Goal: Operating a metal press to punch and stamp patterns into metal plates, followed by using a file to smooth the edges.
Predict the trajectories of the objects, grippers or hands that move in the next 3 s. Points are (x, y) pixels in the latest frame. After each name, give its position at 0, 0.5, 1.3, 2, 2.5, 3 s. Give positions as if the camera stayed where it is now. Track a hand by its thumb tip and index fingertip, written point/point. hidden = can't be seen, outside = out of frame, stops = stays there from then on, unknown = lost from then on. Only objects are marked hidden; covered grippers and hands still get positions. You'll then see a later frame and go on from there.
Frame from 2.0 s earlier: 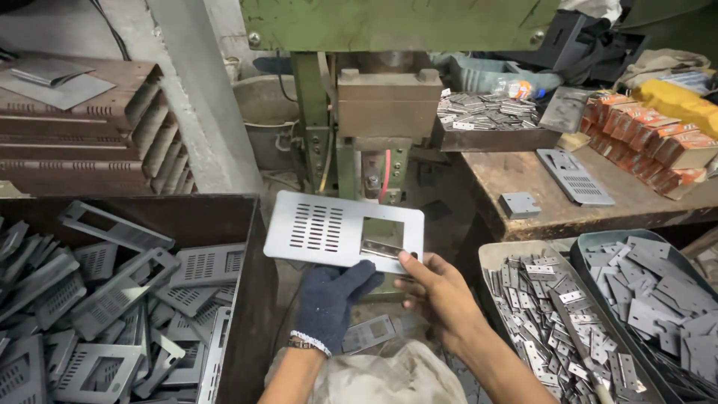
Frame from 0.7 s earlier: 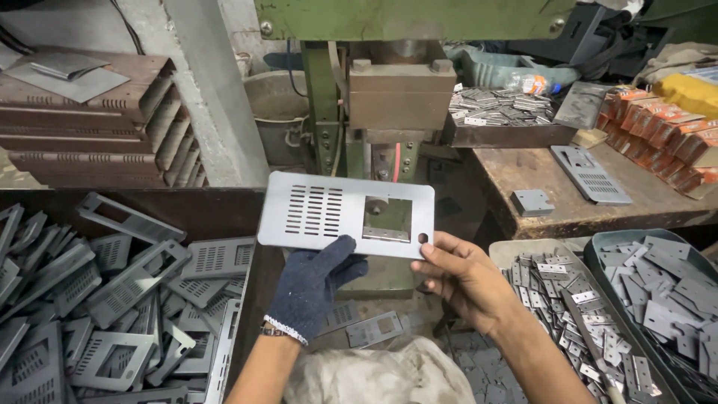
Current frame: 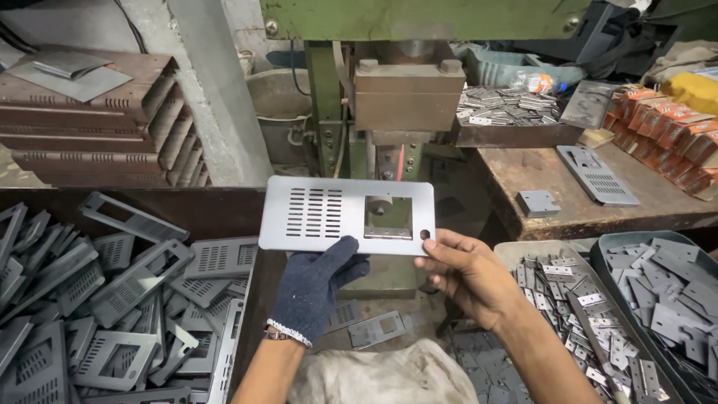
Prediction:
gray vented metal plate with square window: (349, 215) (350, 205) (356, 158) (365, 153) (368, 159) (353, 156)
small steel hinge: (388, 233) (389, 221) (390, 166) (397, 163) (390, 164) (383, 165)
left hand: (347, 243)/(349, 234) (349, 227)/(348, 214) (355, 165)/(348, 160) (333, 168)/(333, 165) (338, 169)/(339, 167) (318, 167)/(320, 160)
right hand: (430, 243)/(419, 237) (432, 229)/(422, 225) (428, 168)/(426, 169) (439, 168)/(438, 170) (446, 170)/(445, 172) (427, 171)/(427, 174)

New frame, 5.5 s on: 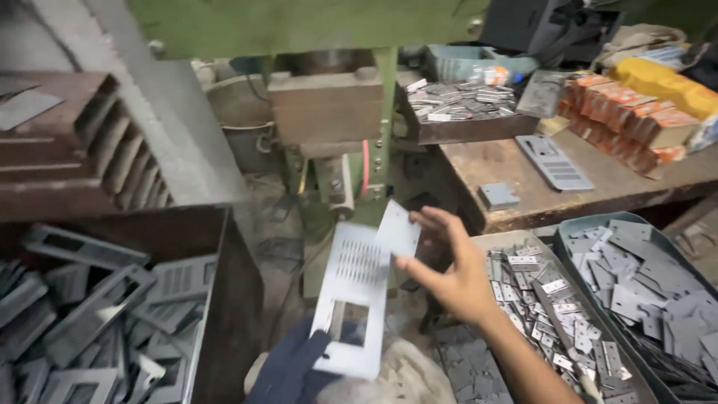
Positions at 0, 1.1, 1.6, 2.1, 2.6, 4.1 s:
gray vented metal plate with square window: hidden (372, 275) (370, 275) (372, 274) (371, 276) (387, 240)
small steel hinge: hidden (348, 288) (345, 288) (344, 289) (343, 290) (356, 256)
small flat gray metal cover plate: (399, 230) (373, 297) (370, 299) (369, 300) (369, 301) (382, 267)
right hand: (404, 260)/(429, 209) (389, 281)/(386, 271) (387, 281)/(386, 272) (386, 286)/(387, 277) (386, 287)/(385, 278) (405, 252)/(403, 242)

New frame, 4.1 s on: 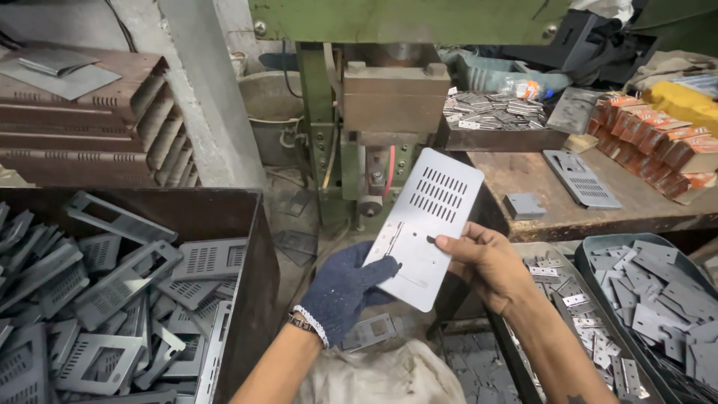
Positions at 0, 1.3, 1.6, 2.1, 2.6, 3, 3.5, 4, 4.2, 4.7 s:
gray vented metal plate with square window: (425, 227) (389, 179) (392, 179) (392, 178) (391, 181) (392, 171) (393, 178) (396, 166) (396, 173) (398, 174)
small steel hinge: (394, 239) hidden hidden hidden (371, 187) (372, 176) (373, 179) (376, 169) stops
small flat gray metal cover plate: (418, 252) (396, 187) (397, 187) (398, 186) (396, 188) (397, 179) (399, 181) (400, 172) (403, 174) (403, 177)
left hand: (390, 260)/(401, 248) (373, 193)/(376, 190) (376, 193)/(379, 191) (375, 193)/(379, 191) (389, 216)/(381, 204) (388, 206)/(380, 185) (390, 205)/(379, 189) (393, 196)/(379, 180) (394, 194)/(358, 169) (394, 205)/(379, 178)
right hand: (441, 240)/(439, 232) (409, 166)/(405, 162) (411, 166)/(409, 164) (410, 166)/(405, 165) (410, 168)/(408, 165) (411, 156)/(409, 159) (423, 159)/(429, 162) (416, 150)/(424, 153) (423, 138)/(426, 144) (424, 155)/(425, 160)

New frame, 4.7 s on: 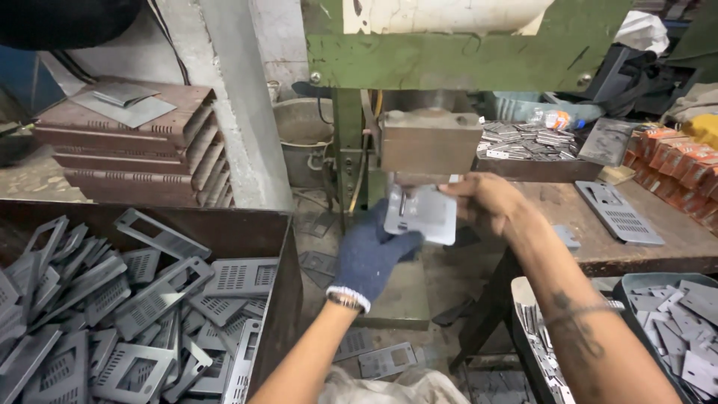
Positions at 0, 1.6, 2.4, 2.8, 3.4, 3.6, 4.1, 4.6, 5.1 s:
gray vented metal plate with square window: hidden hidden hidden (290, 280) (341, 291) (370, 288) (358, 281) (365, 275) (365, 279)
left hand: (418, 235)/(403, 208) (171, 321)/(156, 319) (186, 312)/(176, 303) (338, 327)/(315, 285) (387, 361)/(380, 326) (364, 338)/(357, 304) (351, 311)/(354, 295) (361, 303)/(363, 293) (362, 305)/(363, 292)

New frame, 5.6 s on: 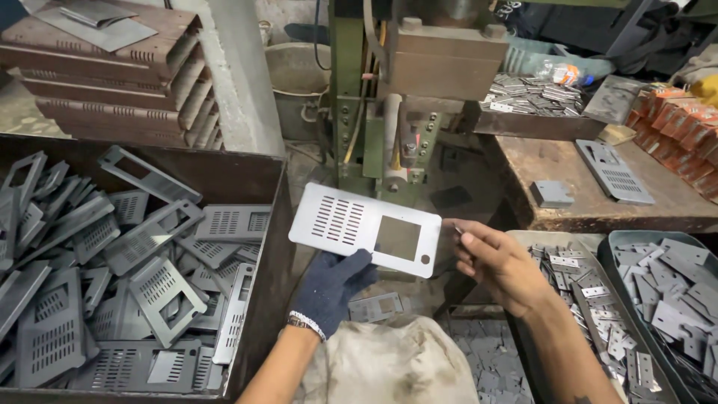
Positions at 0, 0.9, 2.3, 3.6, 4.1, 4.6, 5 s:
gray vented metal plate with square window: (366, 230) (370, 229) (371, 208) (371, 200) (371, 189) (372, 184) (381, 158)
small steel hinge: (459, 231) (404, 243) (403, 231) (404, 222) (409, 212) (409, 205) (416, 172)
left hand: (363, 255)/(362, 241) (369, 256)/(368, 240) (364, 233)/(365, 220) (362, 222)/(363, 206) (365, 217)/(365, 205) (365, 209)/(364, 198) (375, 174)/(368, 161)
right hand: (467, 236)/(445, 224) (418, 241)/(417, 232) (432, 247)/(426, 243) (438, 240)/(427, 236) (445, 228)/(434, 226) (447, 219)/(435, 217) (453, 182)/(445, 186)

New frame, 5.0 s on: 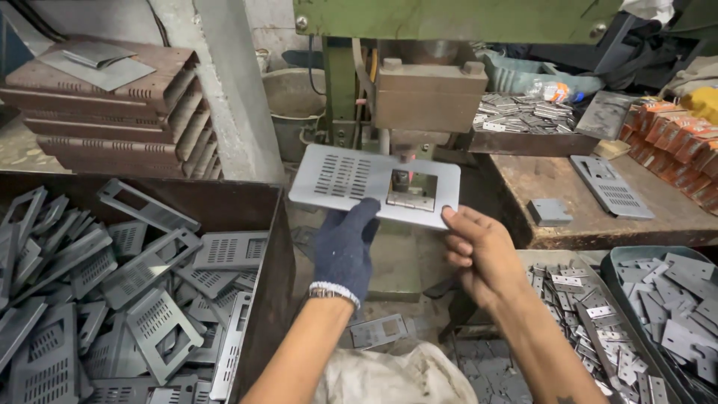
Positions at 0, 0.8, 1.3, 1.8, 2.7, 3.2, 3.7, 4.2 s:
gray vented metal plate with square window: (376, 187) (375, 157) (381, 158) (390, 156) (391, 156) (391, 158) (378, 150) (369, 153)
small steel hinge: (411, 201) (413, 167) (418, 169) (421, 164) (422, 165) (424, 169) (405, 164) hidden
left hand: (370, 204)/(363, 190) (373, 164)/(370, 161) (357, 160)/(360, 162) (358, 159)/(360, 161) (358, 158)/(360, 159) (359, 159)/(360, 158) (343, 152)/(350, 154) (334, 148)/(338, 150)
right hand: (448, 210)/(440, 213) (446, 173)/(443, 173) (448, 172)/(449, 177) (458, 173)/(459, 177) (459, 173)/(460, 178) (458, 176)/(458, 180) (447, 176)/(449, 182) (436, 176)/(429, 176)

